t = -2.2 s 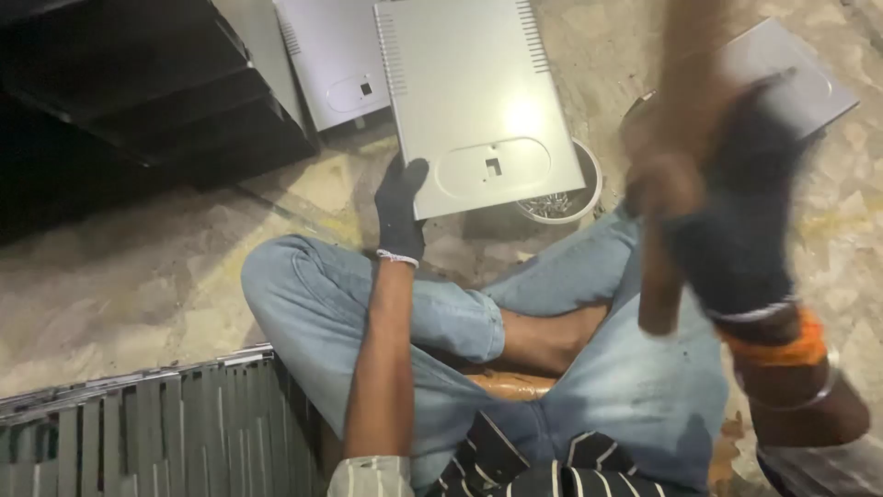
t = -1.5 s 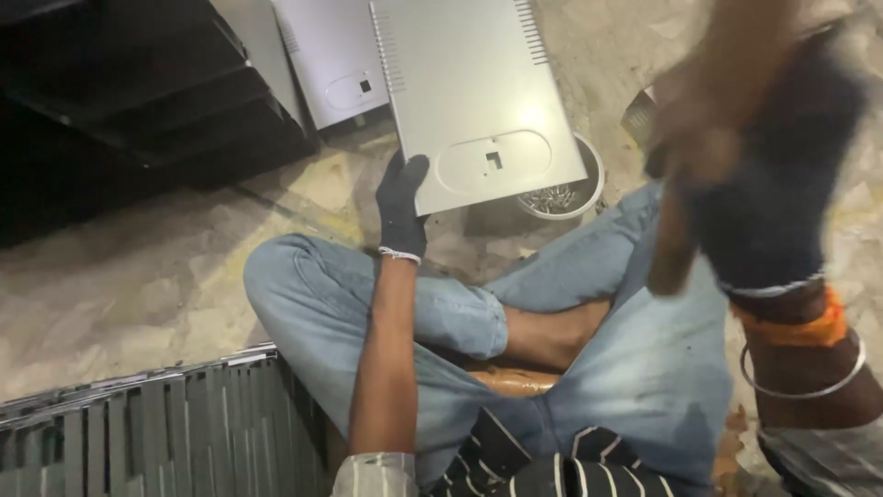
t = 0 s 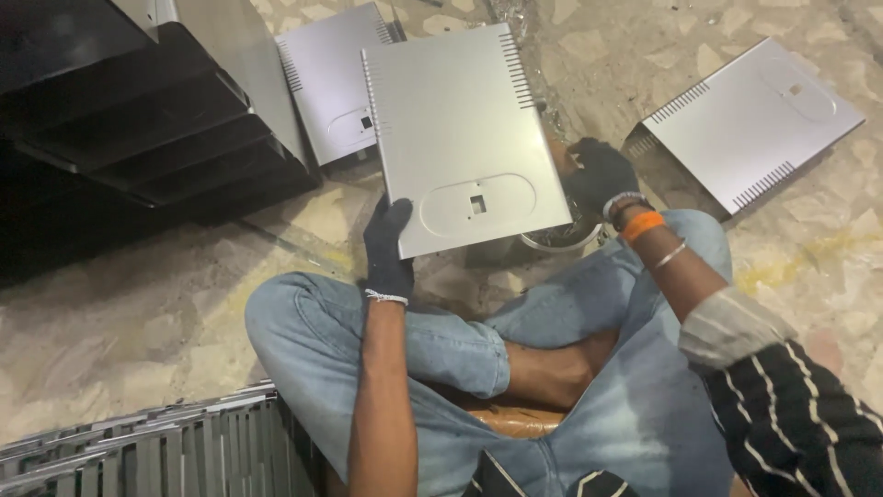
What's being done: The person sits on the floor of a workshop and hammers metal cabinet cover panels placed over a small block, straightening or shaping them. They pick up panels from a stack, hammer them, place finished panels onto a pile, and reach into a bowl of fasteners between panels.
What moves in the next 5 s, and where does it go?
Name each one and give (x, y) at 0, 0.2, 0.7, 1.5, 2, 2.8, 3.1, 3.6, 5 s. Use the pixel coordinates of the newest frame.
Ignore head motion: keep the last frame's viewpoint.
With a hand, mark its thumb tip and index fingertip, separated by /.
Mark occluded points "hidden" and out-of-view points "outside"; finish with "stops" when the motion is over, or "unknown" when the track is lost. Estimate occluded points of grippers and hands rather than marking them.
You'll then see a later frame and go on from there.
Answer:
silver vented metal cover panel: (464, 138) (467, 141) (420, 133) (332, 62) (346, 54) (333, 98) (327, 92) (342, 93) (347, 109)
left hand: (402, 207)/(404, 182) (407, 205)/(410, 183) (407, 238)/(412, 218) (404, 223)/(391, 181) (387, 225)/(387, 208) (389, 214)/(393, 202) (386, 210)/(391, 198) (392, 207)/(396, 196) (434, 254)/(454, 202)
right hand: (559, 178)/(570, 149) (555, 154)/(560, 163) (544, 183)/(519, 128) (401, 80)/(404, 53) (391, 57)/(366, 46) (410, 161)/(360, 129) (386, 89)/(377, 55) (422, 115)/(431, 102) (537, 243)/(538, 224)

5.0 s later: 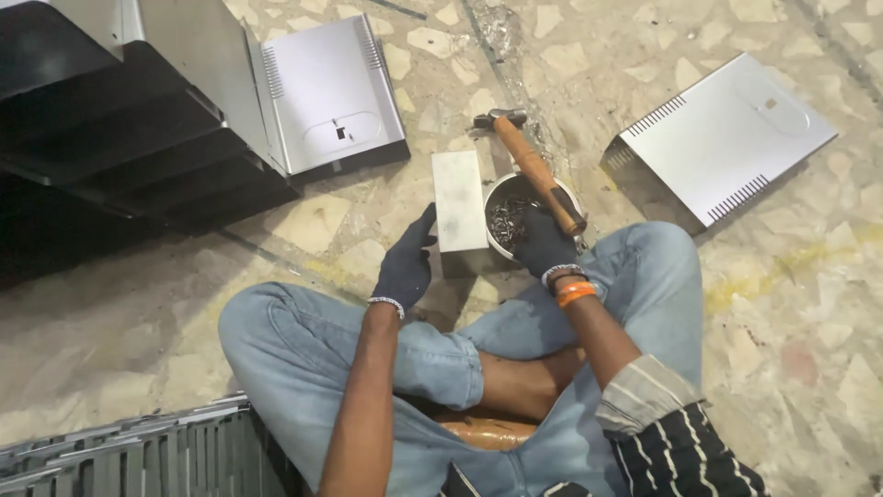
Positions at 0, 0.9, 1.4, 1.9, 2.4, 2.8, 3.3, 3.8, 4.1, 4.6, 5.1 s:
left hand: (415, 257)/(433, 206) (432, 252)/(439, 217) (428, 256)/(431, 224) (428, 254)/(430, 220) (426, 261)/(425, 214) (424, 258)/(421, 214) (423, 257)/(422, 211) (422, 252)/(419, 211) (421, 251)/(419, 210) (429, 232)/(415, 200) (484, 269)/(438, 201)
right hand: (517, 245)/(519, 226) (517, 222)/(517, 209) (514, 224)/(519, 216) (520, 226)/(521, 205) (514, 226)/(517, 224) (507, 219)/(511, 216) (480, 229)/(491, 247) (446, 253)/(471, 250) (452, 248)/(483, 243) (481, 222)/(476, 216) (472, 214)/(466, 191)

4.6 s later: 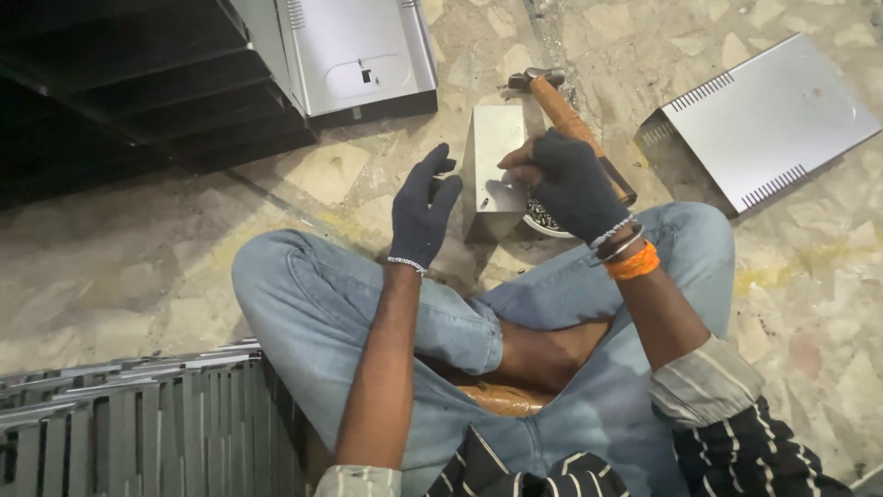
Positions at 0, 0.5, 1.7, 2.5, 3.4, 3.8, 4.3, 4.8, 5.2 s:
silver vented metal cover panel: (768, 121) (768, 121) (768, 121) (822, 115) outside (641, 20) (530, 70) (480, 129) (490, 140)
left hand: (455, 183)/(442, 148) (510, 226)/(470, 149) (619, 168)/(627, 146) (729, 169)/(719, 160) outside (626, 163)/(537, 107) (429, 118)/(429, 96) (407, 193)/(409, 155) (416, 195)/(415, 158)
right hand: (514, 175)/(509, 169) (505, 166)/(502, 140) (691, 117)/(698, 125) (804, 185)/(801, 163) outside (789, 142)/(721, 110) (675, 163)/(661, 113) (560, 241)/(569, 201) (562, 247)/(574, 206)

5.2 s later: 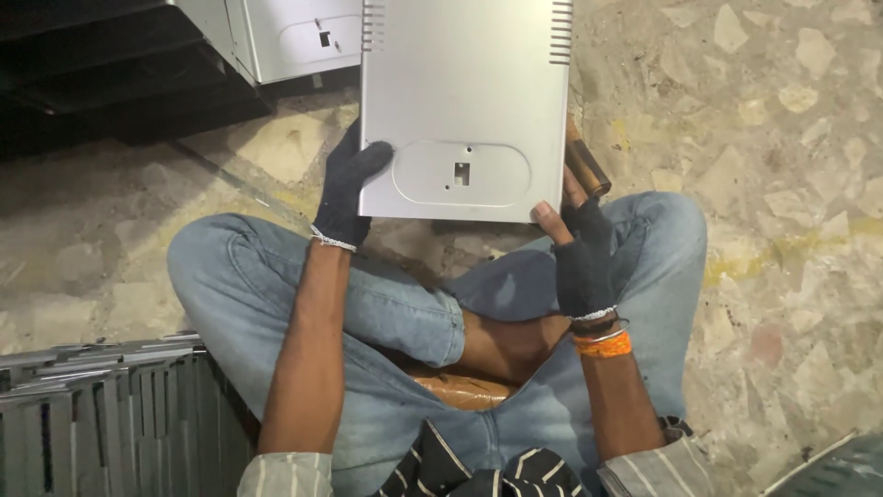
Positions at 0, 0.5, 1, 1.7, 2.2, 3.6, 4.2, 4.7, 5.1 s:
silver vented metal cover panel: (465, 90) (461, 93) (458, 95) (455, 96) (459, 95) (460, 87) (461, 81) (462, 74) (451, 72)
wooden-handled hammer: (579, 155) (579, 155) (579, 155) (579, 155) (579, 155) (579, 155) (579, 155) (570, 123) (603, 53)
right hand: (539, 210)/(555, 164) (538, 209)/(554, 164) (537, 202)/(551, 164) (537, 196)/(551, 155) (542, 193)/(553, 154) (543, 188)/(556, 151) (545, 186)/(556, 148) (567, 136)/(586, 120) (590, 142)/(597, 123)

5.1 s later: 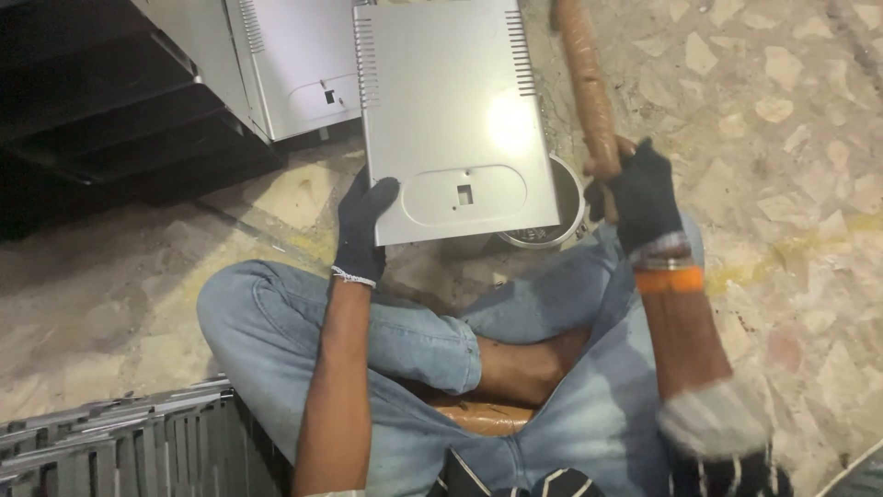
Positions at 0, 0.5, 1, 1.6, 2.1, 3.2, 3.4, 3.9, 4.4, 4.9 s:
silver vented metal cover panel: (454, 119) (448, 119) (443, 125) (433, 124) (428, 123) (430, 126) (436, 131) (430, 134) (437, 121) (442, 116)
wooden-handled hammer: (590, 97) (598, 220) (528, 261) (544, 225) (518, 274) (543, 212) (704, 222) (566, 239) (554, 121) (536, 125)
right hand: (585, 175)/(589, 157) (563, 257)/(582, 247) (523, 299)/(544, 271) (522, 272)/(563, 266) (498, 299)/(526, 294) (518, 254)/(565, 253) (594, 236)/(603, 219) (538, 259)/(567, 271) (555, 148)/(566, 112) (544, 140)/(542, 137)

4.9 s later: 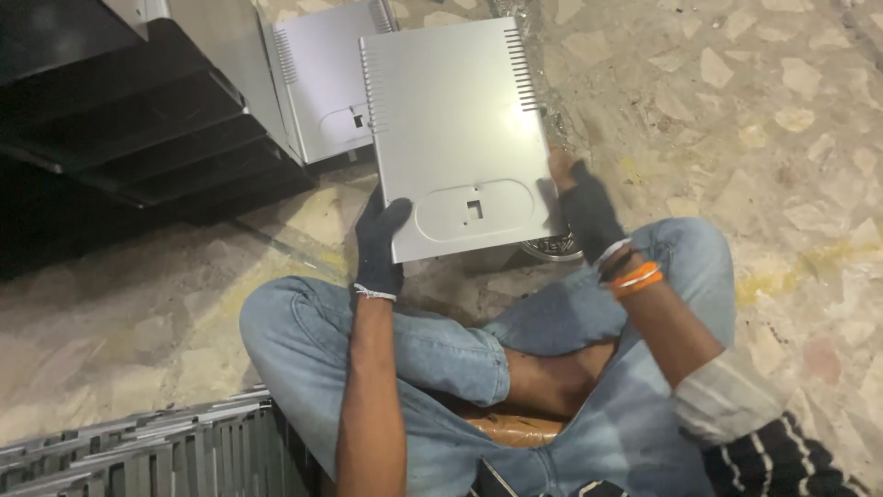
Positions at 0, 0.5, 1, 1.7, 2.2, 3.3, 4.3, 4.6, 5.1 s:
silver vented metal cover panel: (461, 138) (433, 95) (334, 50) (320, 74) (318, 88) stops
left hand: (402, 205)/(397, 175) (412, 208)/(406, 184) (346, 128)/(346, 116) (346, 154)/(347, 155) (445, 185)/(457, 166) (431, 216)/(434, 194) (488, 258)/(431, 201) (434, 214)/(467, 204) (491, 255)/(441, 198)
right hand: (556, 156)/(553, 154) (538, 160)/(527, 148) (423, 65)/(426, 35) (415, 130)/(416, 81) (477, 162)/(486, 155) (415, 144)/(434, 114) (514, 226)/(513, 217) (502, 224)/(505, 215) (467, 246)/(463, 234)

